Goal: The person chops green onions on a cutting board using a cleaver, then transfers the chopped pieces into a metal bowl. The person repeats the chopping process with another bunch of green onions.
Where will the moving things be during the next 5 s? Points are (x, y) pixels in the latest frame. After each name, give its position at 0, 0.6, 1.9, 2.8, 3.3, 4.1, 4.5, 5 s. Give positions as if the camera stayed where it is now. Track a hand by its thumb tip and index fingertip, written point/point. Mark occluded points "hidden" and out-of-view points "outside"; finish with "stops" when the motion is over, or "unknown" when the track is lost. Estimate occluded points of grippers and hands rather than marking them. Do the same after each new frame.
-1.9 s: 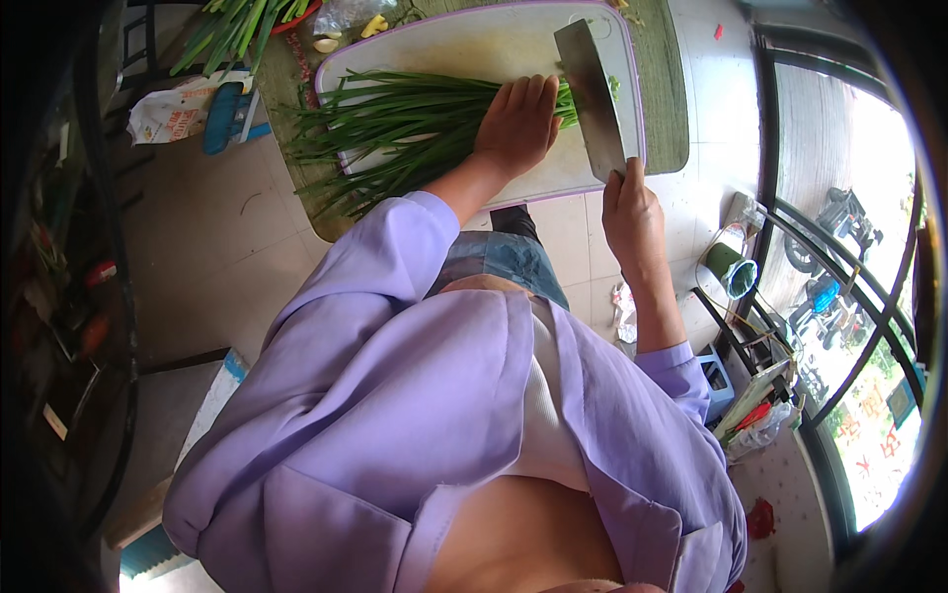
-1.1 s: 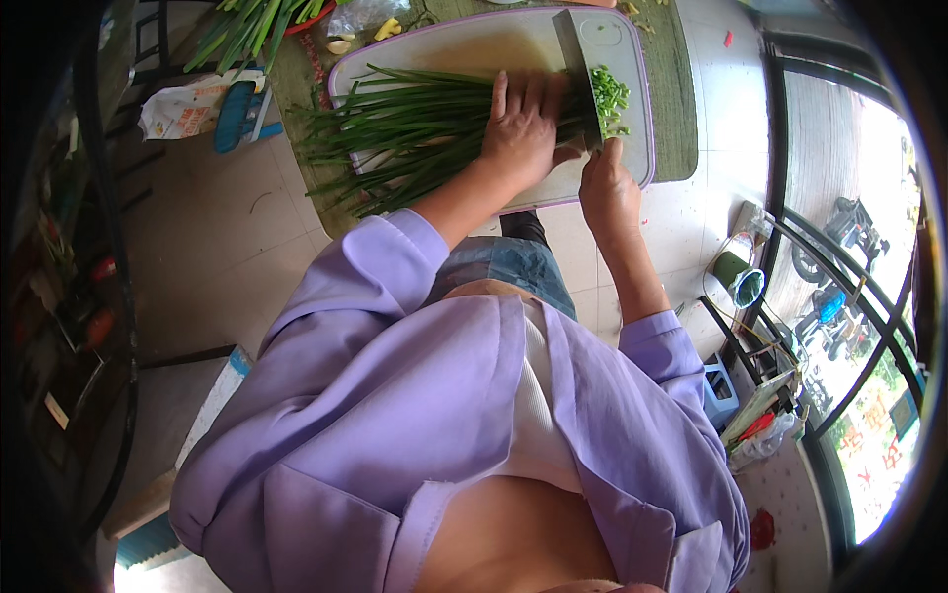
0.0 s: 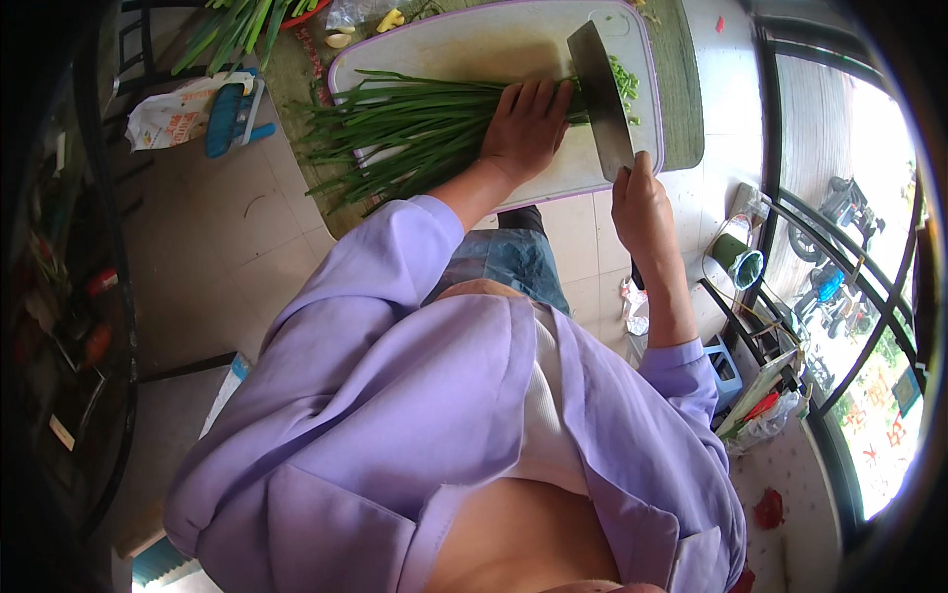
steel cleaver: (601, 101) (609, 96) (596, 108) (575, 67) (610, 88) (580, 72) (589, 101) (574, 71)
left hand: (565, 124)/(565, 85) (562, 121)/(561, 80) (561, 119)/(555, 81) (538, 135)/(536, 79) (550, 131)/(544, 84) stops
right hand: (621, 170)/(632, 170) (626, 171)/(638, 170) (616, 179)/(629, 180) (588, 137)/(599, 136) (623, 158)/(634, 159) (592, 148)/(604, 149) (608, 176)/(619, 178) (589, 147)/(599, 142)

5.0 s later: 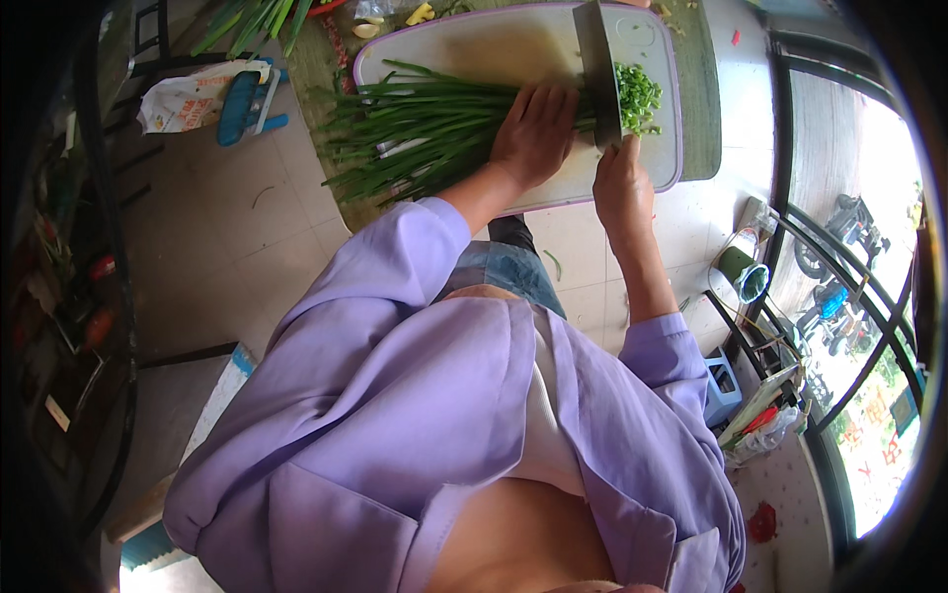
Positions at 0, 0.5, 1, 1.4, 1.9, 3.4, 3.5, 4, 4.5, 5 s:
steel cleaver: (598, 77) (609, 111) (605, 84) (608, 113) (589, 85) (590, 108) (585, 96) (601, 107) (582, 95) (595, 112)
right hand: (610, 154)/(621, 149) (626, 184)/(637, 188) (615, 154)/(626, 155) (623, 188)/(635, 193) (599, 157)/(610, 157) (607, 190)/(617, 188) (600, 172)/(610, 168) (616, 186)/(627, 189) (595, 169)/(606, 169) (611, 189)/(623, 195)

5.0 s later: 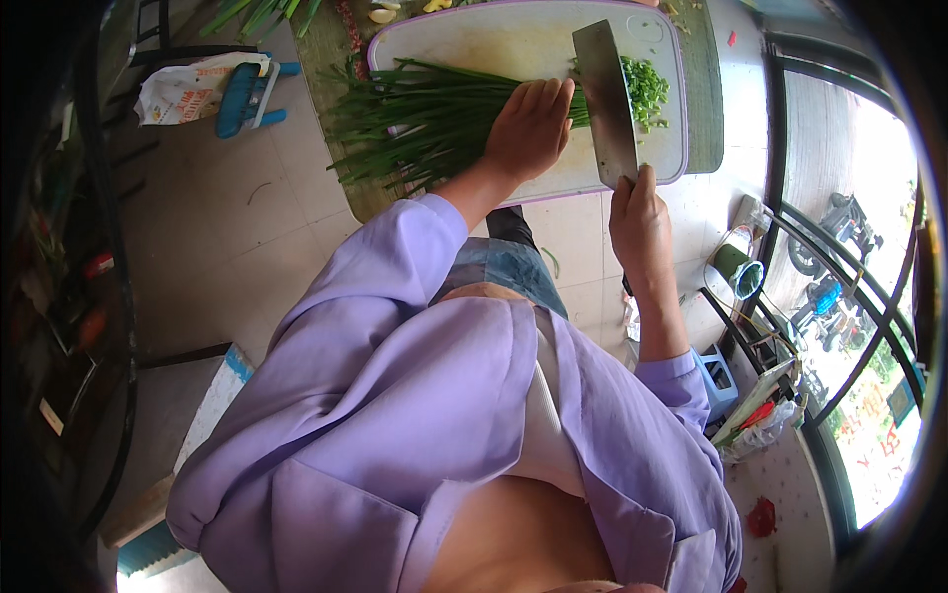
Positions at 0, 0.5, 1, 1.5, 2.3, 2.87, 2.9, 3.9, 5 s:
steel cleaver: (607, 104) (589, 76) (600, 104) (577, 78) (583, 79) (596, 100) (595, 101) (592, 102) (582, 106)
left hand: (568, 122)/(571, 84) (568, 124)/(567, 89) (567, 122)/(565, 85) (557, 127)/(559, 87) (553, 136)/(546, 87) (556, 126)/(555, 88) stops
right hand: (623, 179)/(634, 184) (600, 149)/(610, 149) (616, 178)/(627, 182) (591, 150)/(602, 150) (595, 151)/(607, 146) (611, 177)/(623, 181) (609, 179)/(621, 182) (607, 184)/(618, 186) (599, 180)/(611, 184)

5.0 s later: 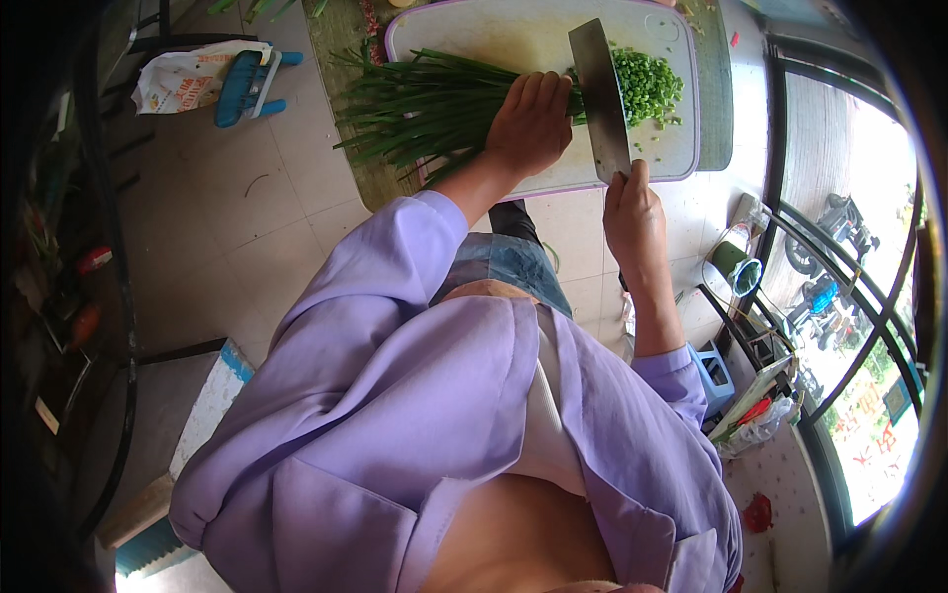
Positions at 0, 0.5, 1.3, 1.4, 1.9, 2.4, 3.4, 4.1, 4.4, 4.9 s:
steel cleaver: (601, 101) (585, 69) (588, 70) (590, 71) (602, 97) (583, 78) (580, 65) (588, 104) (578, 69) (587, 101)
left hand: (570, 119)/(567, 79) (566, 126)/(562, 79) (552, 126)/(545, 77) (556, 125)/(550, 76) (554, 116)/(557, 76) (555, 120)/(553, 81) (555, 119)/(554, 81) (554, 115)/(558, 80) stops
right hand: (617, 175)/(628, 179) (596, 143)/(607, 143) (598, 140)/(612, 141) (600, 138)/(612, 140) (615, 176)/(627, 180) (594, 152)/(605, 153) (587, 140)/(600, 139) (599, 179)/(611, 183) (586, 145)/(596, 145) (600, 180)/(611, 183)

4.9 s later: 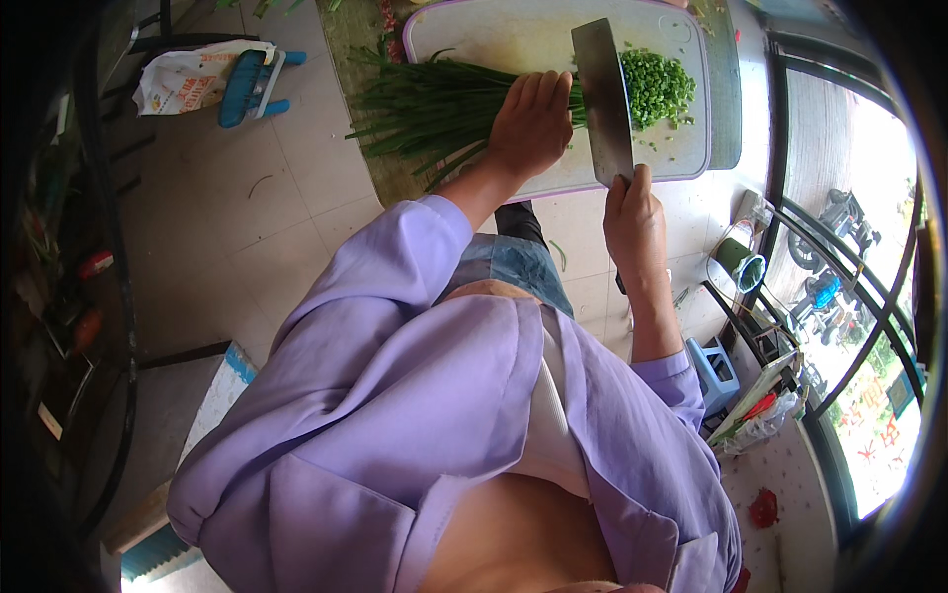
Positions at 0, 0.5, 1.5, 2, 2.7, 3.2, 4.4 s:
steel cleaver: (604, 101) (588, 74) (586, 72) (601, 95) (602, 73) (583, 89) (585, 71)
right hand: (618, 179)/(628, 182) (598, 148)/(610, 147) (600, 142)/(611, 145) (610, 172)/(620, 177) (604, 144)/(615, 146) (593, 162)/(605, 162) (589, 145)/(602, 148)

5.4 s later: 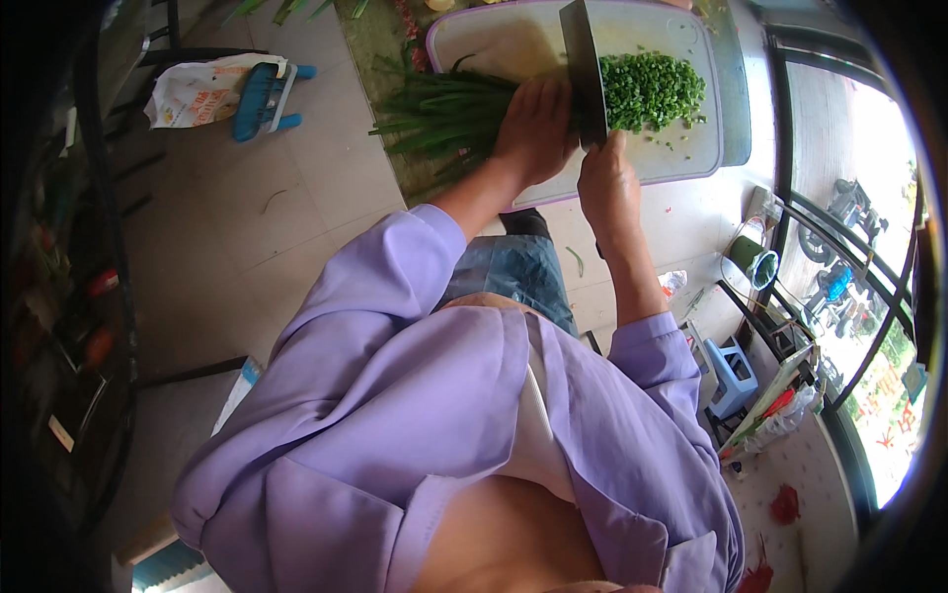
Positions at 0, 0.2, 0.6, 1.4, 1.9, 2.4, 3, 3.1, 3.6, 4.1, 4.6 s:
steel cleaver: (587, 74) (595, 76) (620, 78) (625, 79) (629, 92) (597, 71) (613, 98) (606, 91) (624, 78) (604, 99) (588, 63)
bunch of long green onions: (483, 114) (480, 115) (508, 126) (511, 123) (510, 125) (509, 127) stops
left hand: (570, 129)/(564, 83) (556, 124)/(562, 84) (575, 112)/(572, 74) (582, 121)/(568, 76) (584, 114)/(577, 76) (585, 116)/(578, 80) (585, 115)/(576, 79) (584, 116)/(576, 81) stops
right hand: (594, 148)/(606, 148) (607, 145)/(618, 145) (641, 143)/(652, 144) (652, 141)/(661, 143) (660, 163)/(669, 162) (624, 143)/(637, 139) (645, 166)/(656, 164) (638, 159)/(648, 155) (649, 152)/(661, 154) (635, 164)/(646, 162) (612, 132)/(625, 130)

